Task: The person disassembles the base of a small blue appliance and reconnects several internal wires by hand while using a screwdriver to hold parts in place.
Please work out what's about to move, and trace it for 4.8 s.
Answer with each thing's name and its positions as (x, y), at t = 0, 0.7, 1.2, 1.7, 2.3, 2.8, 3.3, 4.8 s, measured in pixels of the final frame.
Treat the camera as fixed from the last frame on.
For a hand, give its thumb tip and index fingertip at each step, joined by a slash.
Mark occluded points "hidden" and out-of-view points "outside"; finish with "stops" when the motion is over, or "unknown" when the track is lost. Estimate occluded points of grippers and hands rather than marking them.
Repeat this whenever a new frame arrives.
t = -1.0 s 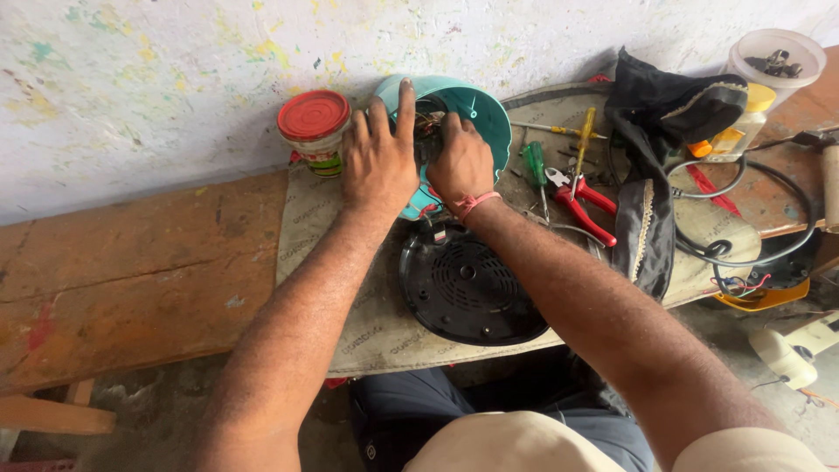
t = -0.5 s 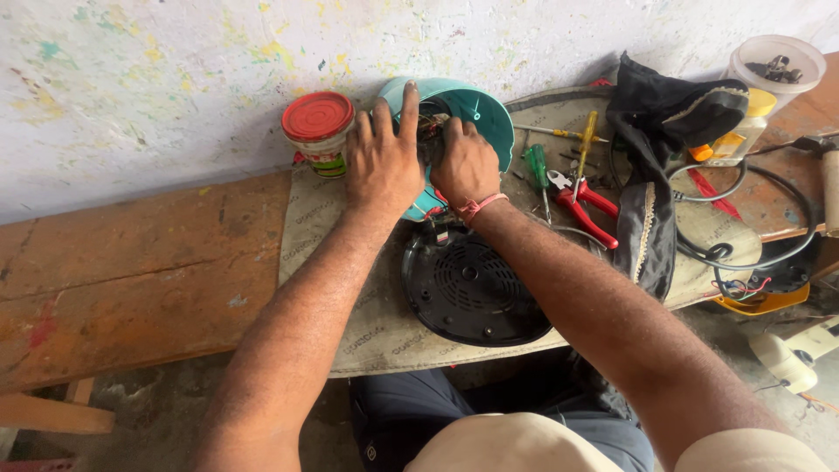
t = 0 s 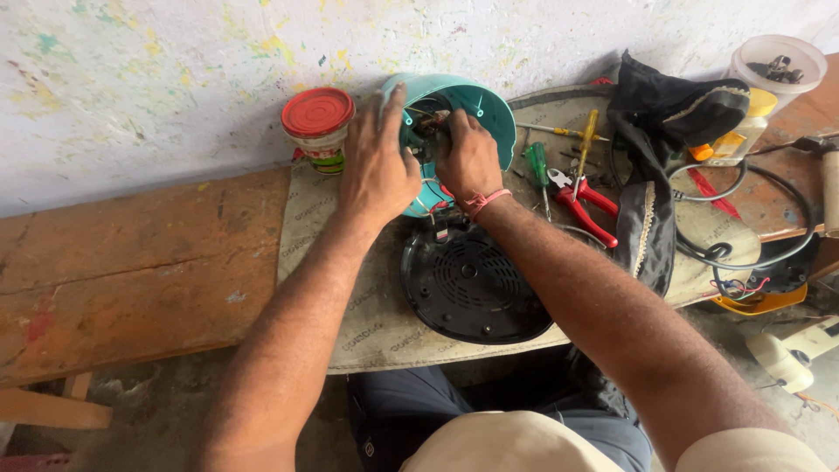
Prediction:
white knotted power cord: hidden hidden hidden hidden (488, 243) (492, 247) stops
left hand: (407, 150)/(396, 80) (441, 234)/(443, 215) (443, 229)/(445, 211) (445, 240)/(445, 224) (458, 226)/(449, 221) (464, 217)/(460, 204) (468, 217)/(459, 218) (479, 215)/(474, 133)
right hand: (441, 136)/(447, 127) (440, 137)/(449, 130) (442, 142)/(449, 127) (441, 137)/(451, 135) (447, 137)/(455, 131) (441, 137)/(452, 131) (442, 141)/(441, 123) (479, 201)/(481, 176)

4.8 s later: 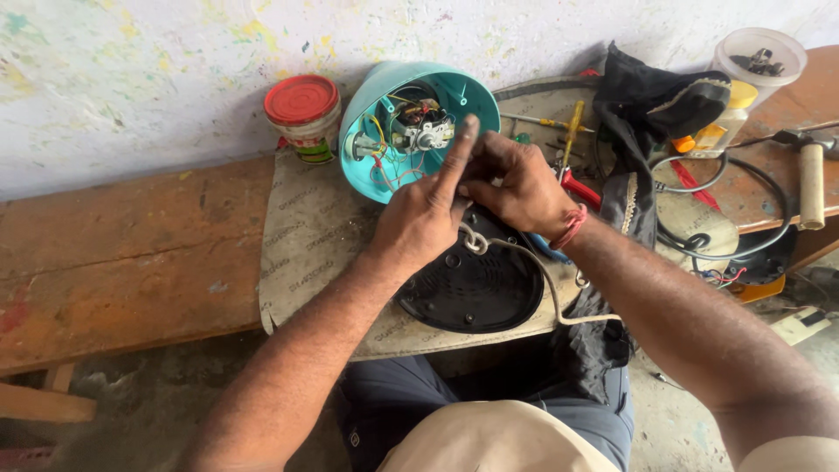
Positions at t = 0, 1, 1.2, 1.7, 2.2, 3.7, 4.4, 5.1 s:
left hand: (464, 204)/(458, 120) (454, 189)/(444, 187) (458, 191)/(458, 180) (461, 187)/(452, 184) (459, 189)/(456, 185) (463, 193)/(451, 192) (457, 189)/(452, 187) (451, 190)/(452, 182)
right hand: (464, 190)/(466, 164) (479, 198)/(459, 174) (479, 184)/(479, 168) (516, 142)/(516, 150) (486, 179)/(472, 162) (478, 176)/(487, 161) (484, 204)/(472, 178) (484, 173)/(478, 179)

